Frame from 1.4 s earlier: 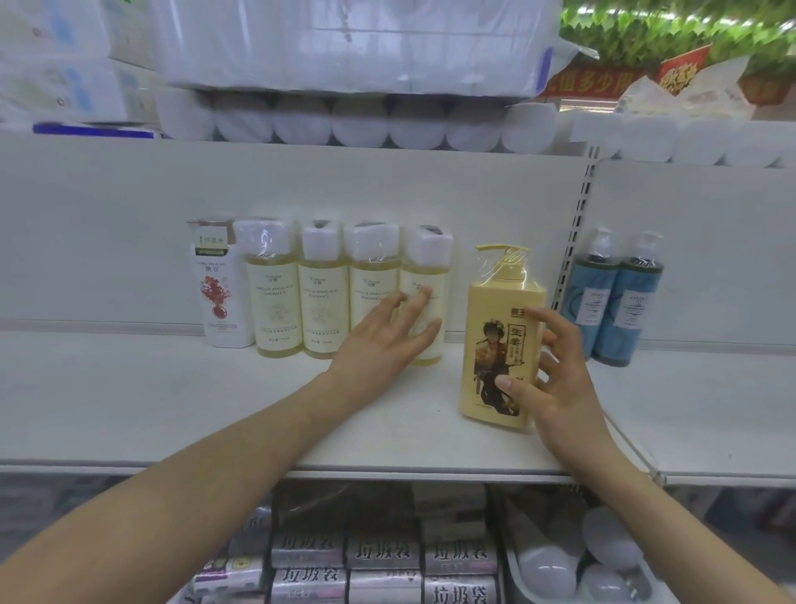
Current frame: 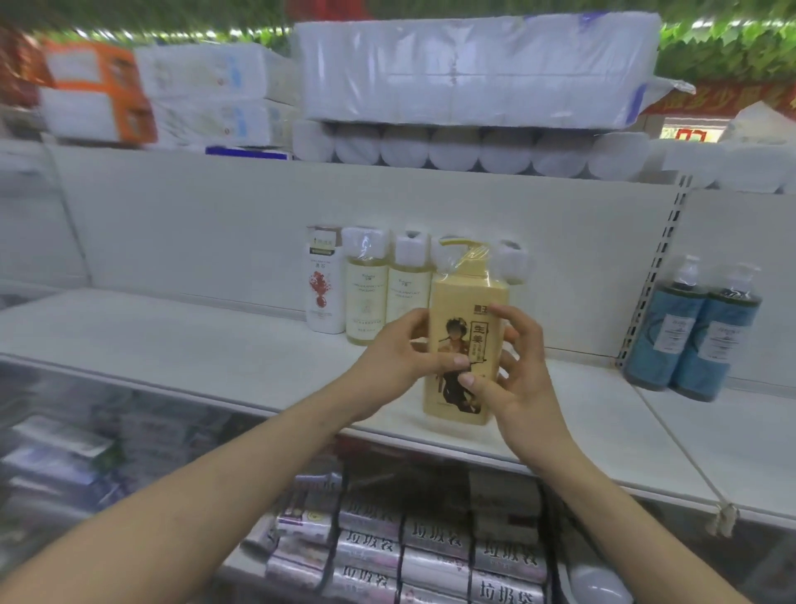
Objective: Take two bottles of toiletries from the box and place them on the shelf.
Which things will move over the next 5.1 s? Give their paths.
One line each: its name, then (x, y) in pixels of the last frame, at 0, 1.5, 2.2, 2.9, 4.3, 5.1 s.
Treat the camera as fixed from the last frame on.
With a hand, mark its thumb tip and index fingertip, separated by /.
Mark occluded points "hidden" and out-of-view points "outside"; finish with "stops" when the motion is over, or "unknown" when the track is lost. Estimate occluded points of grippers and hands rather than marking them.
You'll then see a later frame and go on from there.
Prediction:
yellow pump bottle with cartoon figure: (464, 339) (264, 285) (277, 277) (276, 262) stops
left hand: (468, 357)/(452, 321) (258, 307)/(249, 241) (270, 298)/(266, 242) (312, 364)/(303, 304) outside outside
right hand: (464, 376)/(491, 312) (277, 324)/(285, 314) (287, 312)/(296, 323) (329, 359)/(351, 332) outside outside

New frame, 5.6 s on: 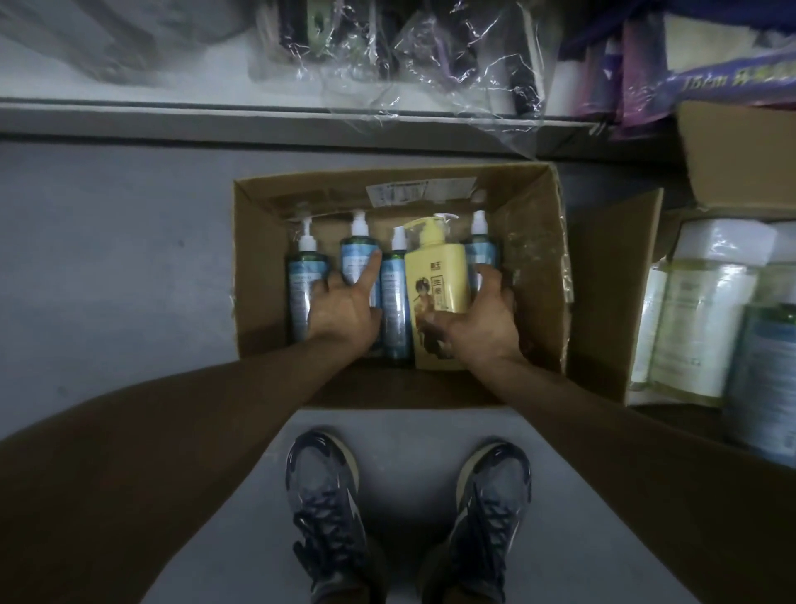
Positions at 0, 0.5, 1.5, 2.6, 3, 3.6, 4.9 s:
right hand: (429, 314)/(475, 265) (440, 315)/(475, 241) unknown

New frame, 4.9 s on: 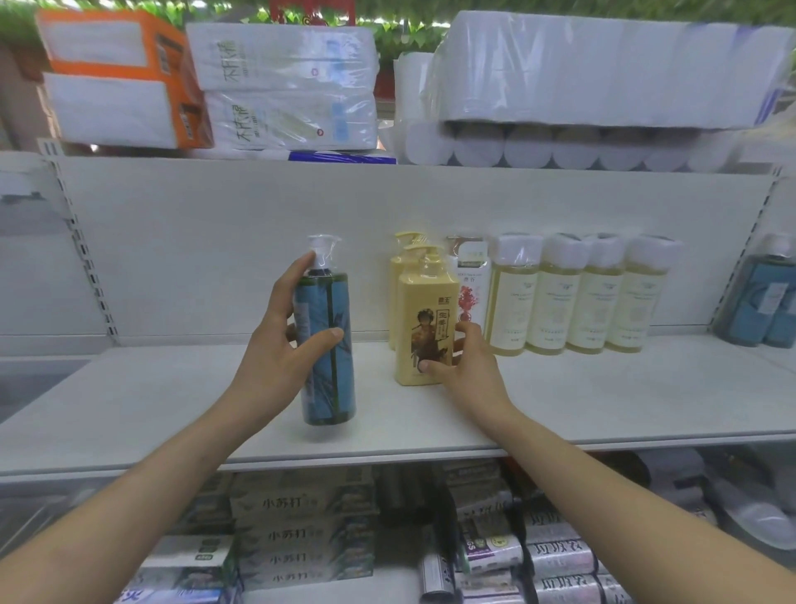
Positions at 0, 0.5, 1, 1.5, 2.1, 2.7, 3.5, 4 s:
yellow pump bottle with cartoon figure: (427, 324) (417, 310) stops
blue pump bottle: (323, 339) (326, 338) (341, 339) (576, 321) outside outside outside outside
left hand: (333, 324)/(306, 256) (335, 327)/(310, 261) (347, 325)/(327, 258) (577, 311)/(569, 219) outside outside outside outside
right hand: (419, 362)/(450, 327) (414, 344)/(440, 322) (434, 337)/(455, 319) (545, 387)/(532, 345) outside outside outside outside

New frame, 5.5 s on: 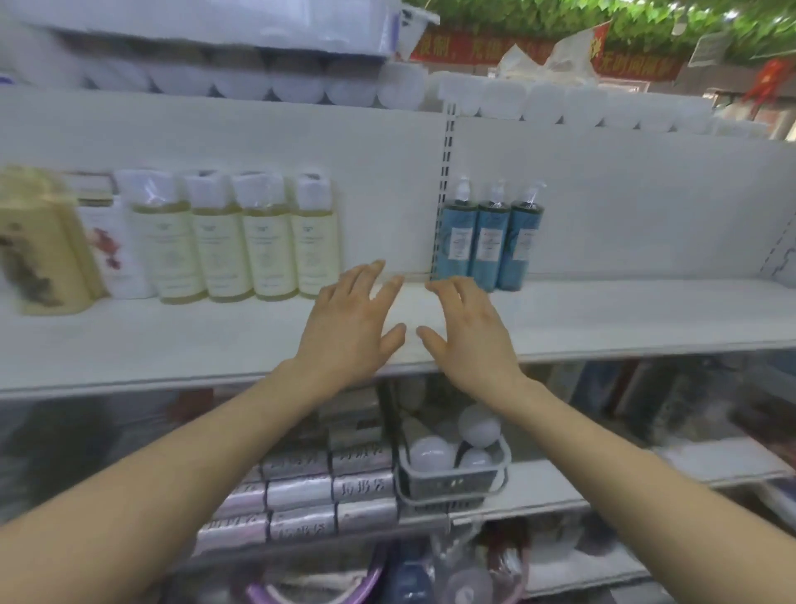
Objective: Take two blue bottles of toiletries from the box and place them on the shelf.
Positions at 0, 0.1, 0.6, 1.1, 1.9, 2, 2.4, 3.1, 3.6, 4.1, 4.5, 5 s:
left hand: (404, 323)/(395, 272) (360, 363)/(351, 307) outside outside unknown
right hand: (422, 331)/(433, 290) (380, 371)/(392, 323) outside outside outside outside outside outside outside outside outside outside

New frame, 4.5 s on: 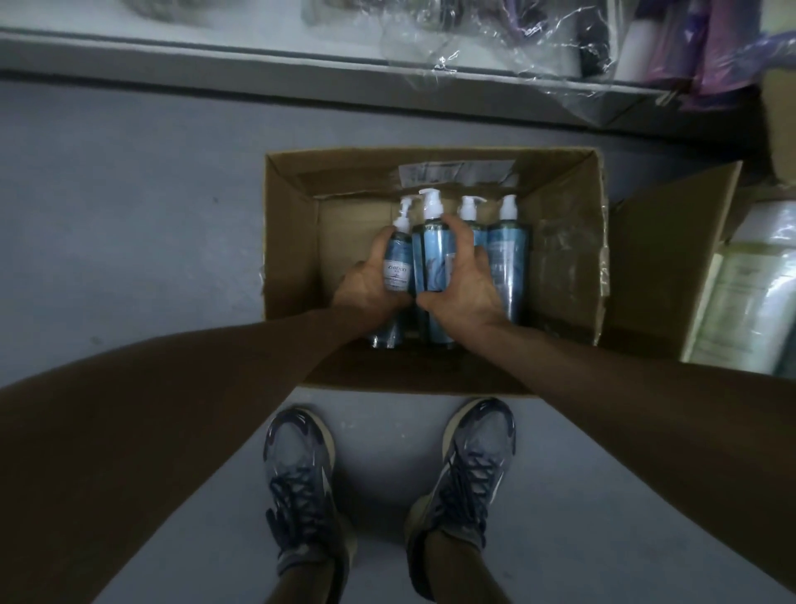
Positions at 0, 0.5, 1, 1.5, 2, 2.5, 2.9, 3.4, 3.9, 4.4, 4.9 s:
blue pump bottle: (396, 276) (395, 269) (397, 271) (381, 289) hidden hidden hidden hidden hidden hidden hidden
blue pump bottle: (437, 271) (460, 258) (465, 261) (514, 278) hidden hidden hidden hidden hidden hidden hidden
left hand: (418, 290)/(392, 225) (406, 290)/(395, 217) (409, 284)/(395, 216) (396, 310)/(403, 213) unknown
right hand: (418, 299)/(447, 214) (430, 296)/(466, 210) (433, 300)/(469, 216) (446, 317)/(492, 203) unknown

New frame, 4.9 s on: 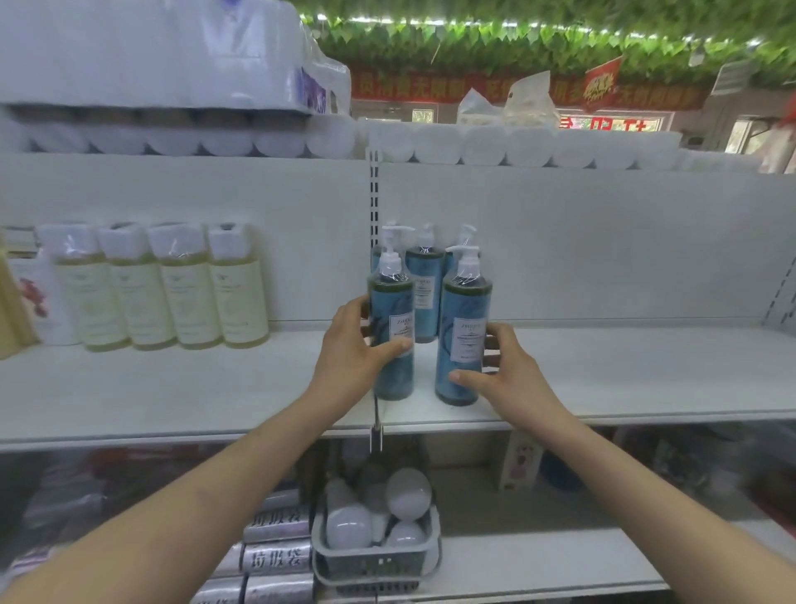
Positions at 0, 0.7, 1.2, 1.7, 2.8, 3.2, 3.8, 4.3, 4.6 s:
blue pump bottle: (392, 331) (395, 324) (389, 309) (387, 304) (398, 302) (398, 302) hidden hidden hidden
blue pump bottle: (463, 334) (442, 325) (431, 308) (429, 303) (438, 304) (438, 304) hidden hidden hidden
left hand: (409, 337)/(381, 299) (397, 363)/(380, 327) (393, 343)/(376, 315) (392, 338)/(374, 314) (270, 417)/(255, 356) outside outside outside outside
right hand: (452, 372)/(476, 330) (433, 366)/(451, 334) (424, 347)/(440, 320) (421, 342)/(437, 315) (307, 427)/(333, 370) outside outside outside outside

